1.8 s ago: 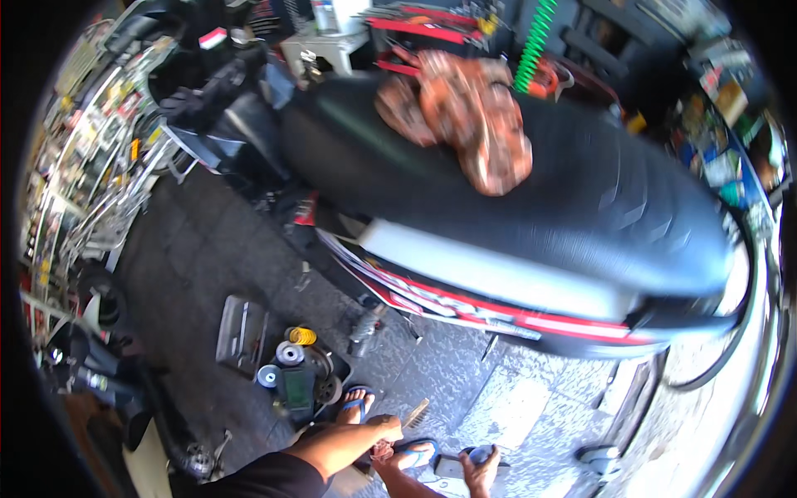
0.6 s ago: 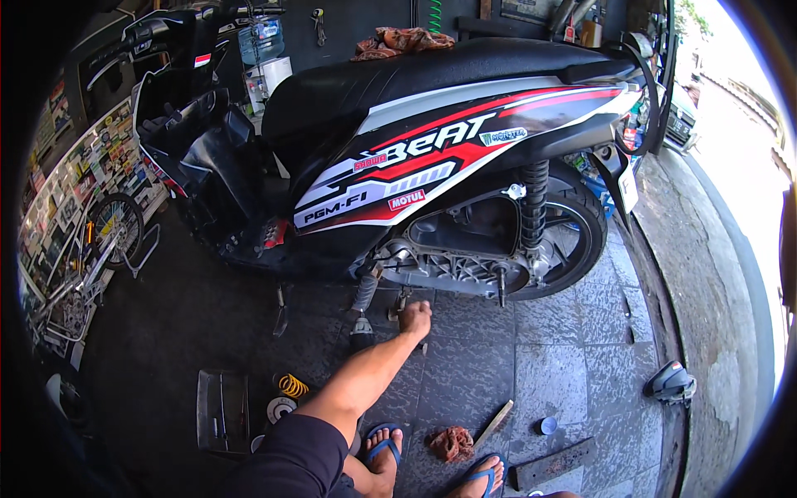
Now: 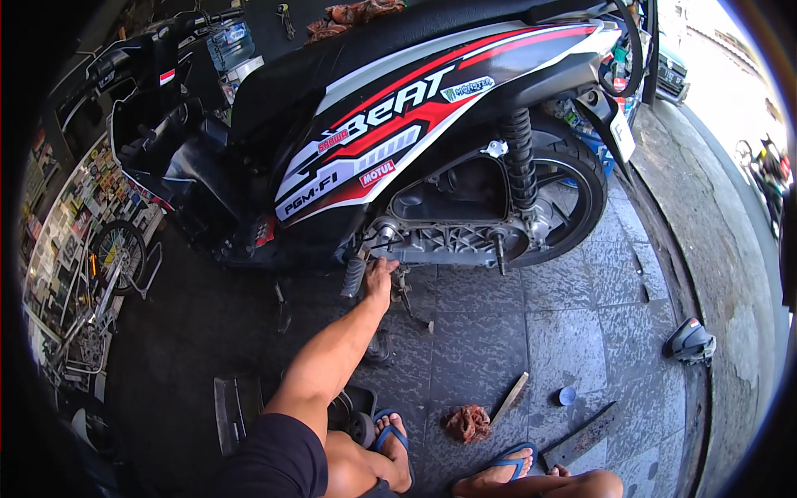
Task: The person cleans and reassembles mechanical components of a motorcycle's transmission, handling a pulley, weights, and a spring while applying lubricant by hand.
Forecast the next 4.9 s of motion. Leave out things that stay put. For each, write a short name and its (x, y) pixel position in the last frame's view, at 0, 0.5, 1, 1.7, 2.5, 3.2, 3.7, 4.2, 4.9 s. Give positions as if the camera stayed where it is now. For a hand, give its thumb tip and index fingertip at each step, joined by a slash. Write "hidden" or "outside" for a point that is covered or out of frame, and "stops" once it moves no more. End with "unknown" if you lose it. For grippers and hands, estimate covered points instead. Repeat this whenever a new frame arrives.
large orange patterned rag: (354, 16) (354, 16) (354, 16) (354, 16) (354, 16) (354, 16) (342, 4) (323, 112) (346, 302)
small crumpled orange rag: (468, 423) (468, 423) (468, 423) (468, 423) hidden hidden hidden hidden (475, 383)
left hand: (381, 256)/(391, 267) (451, 368)/(443, 365) (402, 418)/(398, 426) (364, 453)/(363, 459) (356, 361)/(355, 371) (328, 284)/(332, 281) outside (347, 48)/(332, 47) (308, 214)/(354, 236)
right hand: (555, 466)/(556, 464) (579, 458)/(575, 458) outside (481, 375)/(479, 366) (501, 356)/(511, 357) (453, 423)/(461, 419) (457, 389)/(450, 385) (474, 361)/(470, 349) (541, 346)/(489, 346)

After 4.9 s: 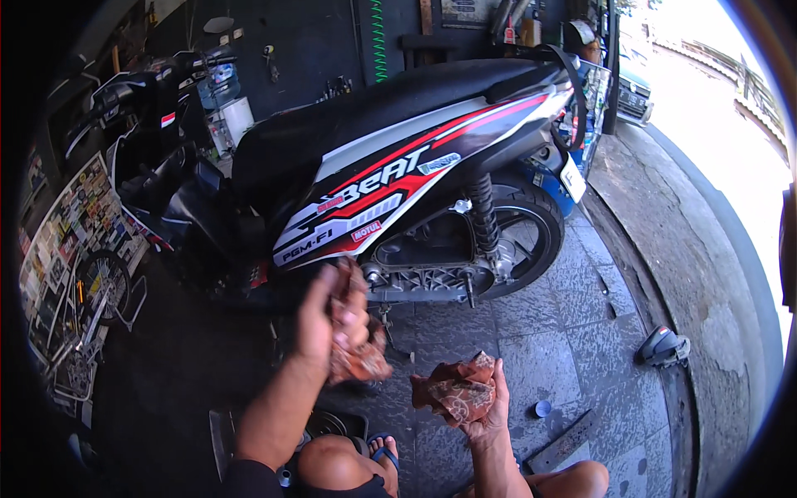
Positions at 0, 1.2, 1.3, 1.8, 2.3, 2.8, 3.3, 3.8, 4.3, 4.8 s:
large orange patterned rag: (354, 334) hidden hidden (411, 282) (437, 369) (446, 393) (477, 418) (402, 415) (476, 422) (487, 420)
small crumpled orange rag: (456, 390) outside outside hidden hidden hidden hidden hidden hidden hidden
metal driven pulley: (327, 427) (327, 427) (327, 427) (327, 427) (327, 427) (327, 427) (331, 426) (356, 407) (422, 382) (447, 390)
left hand: (322, 267)/(359, 284) (447, 344)/(457, 344) (447, 348)/(455, 347) (381, 284)/(400, 270) (380, 297)/(373, 286) (460, 391)/(473, 380) (352, 429)/(305, 416) (356, 404)/(342, 389) (435, 419)/(400, 339) (409, 371)/(442, 359)
right hand: (509, 362)/(465, 364) outside (304, 51)/(321, 22) (413, 383)/(416, 367) (494, 369)/(482, 375) (456, 373)/(462, 361) (510, 381)/(496, 375) (396, 427)/(397, 407) (436, 418)/(446, 404) (505, 419)/(501, 386)

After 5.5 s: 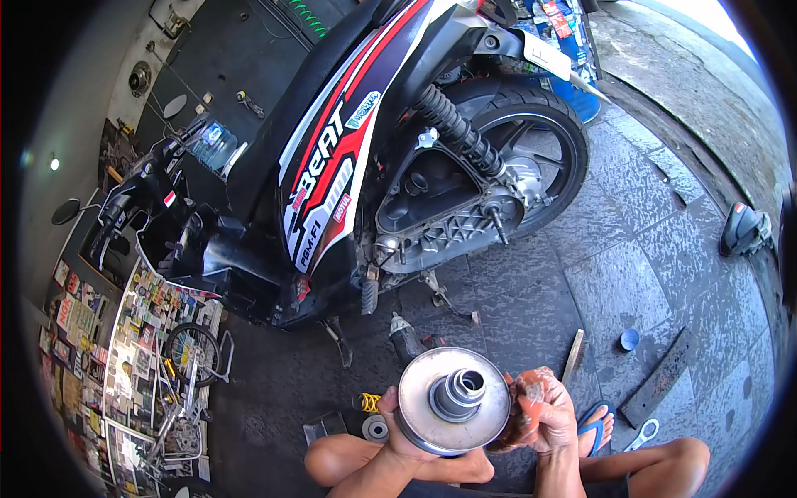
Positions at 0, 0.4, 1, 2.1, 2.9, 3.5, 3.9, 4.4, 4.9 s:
large orange patterned rag: (528, 408) (516, 397) (500, 412) (465, 484) (540, 394) (526, 369) (491, 407) hidden hidden
metal driven pulley: (453, 398) (461, 399) (456, 389) (460, 443) (478, 429) (479, 400) (492, 398) (498, 400) (503, 400)
left hand: (376, 384)/(448, 362) (389, 381)/(458, 363) (404, 371)/(459, 362) (473, 424)/(478, 422) (480, 397)/(468, 409) (477, 379)/(496, 370) (496, 394)/(499, 382) (509, 394)/(490, 388) (479, 388)/(491, 384)
right hand: (536, 398)/(525, 373) (517, 387)/(498, 375) (489, 424)/(478, 427) (483, 461)/(478, 448) (498, 442)/(489, 431) (538, 388)/(533, 369) (503, 430)/(493, 409) (510, 429)/(528, 393) (549, 411)/(539, 398)

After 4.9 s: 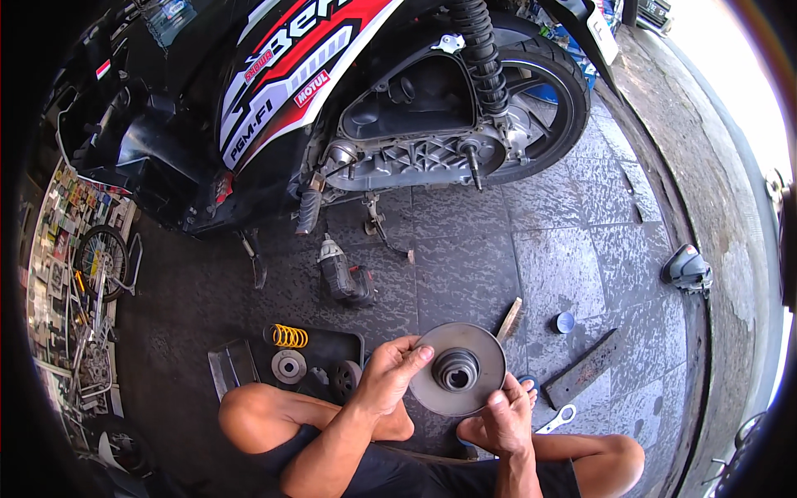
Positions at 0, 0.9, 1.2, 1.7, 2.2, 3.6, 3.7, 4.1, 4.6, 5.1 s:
large orange patterned rag: hidden (485, 423) (532, 349) (440, 423) (530, 351) (497, 360) (507, 361) (484, 366) (407, 359) (397, 369)
metal driven pulley: (457, 369) (467, 365) (461, 361) (457, 363) (462, 363) (470, 322) stops
yellow coil spring: (289, 336) (289, 336) (289, 336) (289, 336) (289, 336) (289, 336) (289, 337) (292, 338) (342, 340) hidden
left hand: (428, 350)/(438, 345) (427, 351)/(438, 351) (432, 354)/(439, 351) (461, 372)/(448, 367) (447, 357)/(448, 364) (357, 400)/(355, 390) (300, 333)/(295, 320) (287, 342)/(273, 319) (344, 362)/(337, 312) (384, 378)/(394, 355)
right hand: (503, 387)/(486, 369) (515, 373)/(492, 369) (521, 376)/(535, 346) (460, 391)/(461, 379) (566, 354)/(569, 345) (532, 331)/(519, 330) (539, 332)/(526, 330) (510, 336)/(498, 338) (409, 363)/(418, 344) (389, 385)/(389, 365)

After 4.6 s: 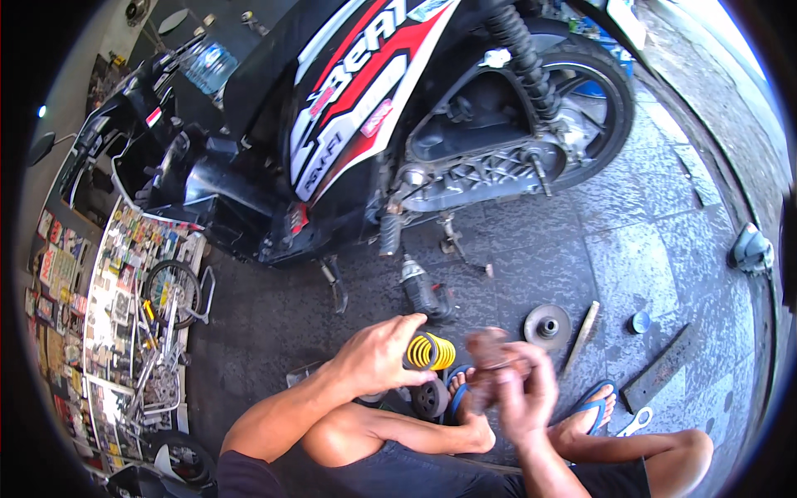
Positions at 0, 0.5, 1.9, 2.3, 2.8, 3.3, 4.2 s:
large orange patterned rag: (492, 367) (481, 379) (646, 331) (641, 327) (639, 312) (662, 343) (621, 342)
yellow coil spring: (430, 352) hidden (550, 322) stops
left hand: (431, 374)/(423, 327) (468, 389)/(478, 365) (550, 332)/(550, 302) (572, 314)/(557, 311) (559, 315)/(554, 314) (563, 317)/(563, 292) (315, 480)/(350, 467)
right hand: (494, 371)/(502, 351) (474, 396)/(473, 376) (659, 339)/(666, 315) (654, 334)/(659, 312) (652, 320)/(657, 296) (675, 348)/(683, 324) (654, 317)/(639, 318)

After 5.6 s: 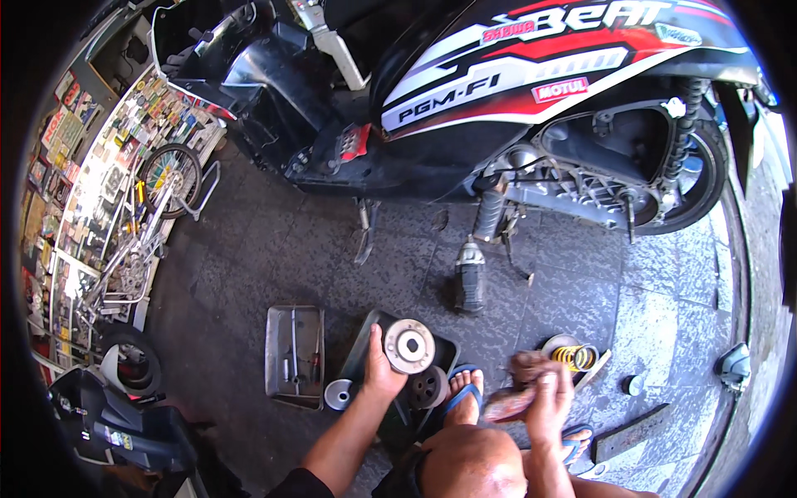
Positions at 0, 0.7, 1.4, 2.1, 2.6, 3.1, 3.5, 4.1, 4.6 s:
large orange patterned rag: (523, 386) (501, 407) (535, 415) (565, 357) (564, 403) (576, 403) (592, 405) (617, 406) (598, 403)
round metal clutch assembly: (408, 346) (537, 362) (546, 376) (541, 387) (584, 362) (588, 358) stops
left hand: (381, 325)/(408, 323) (511, 351)/(513, 366) (527, 346)/(545, 340) (535, 358)/(526, 366) (573, 335)/(568, 339) (584, 339)/(572, 341) (589, 347)/(579, 340) (582, 348)/(572, 342) (406, 387)/(385, 366)
right hand: (544, 373)/(535, 369) (537, 348)/(513, 346) (590, 363)/(565, 347) (569, 373)/(575, 357) (588, 380)/(591, 371) (605, 378)/(601, 370) (628, 385)/(620, 379) (652, 387)/(644, 369) (633, 374)/(617, 368)

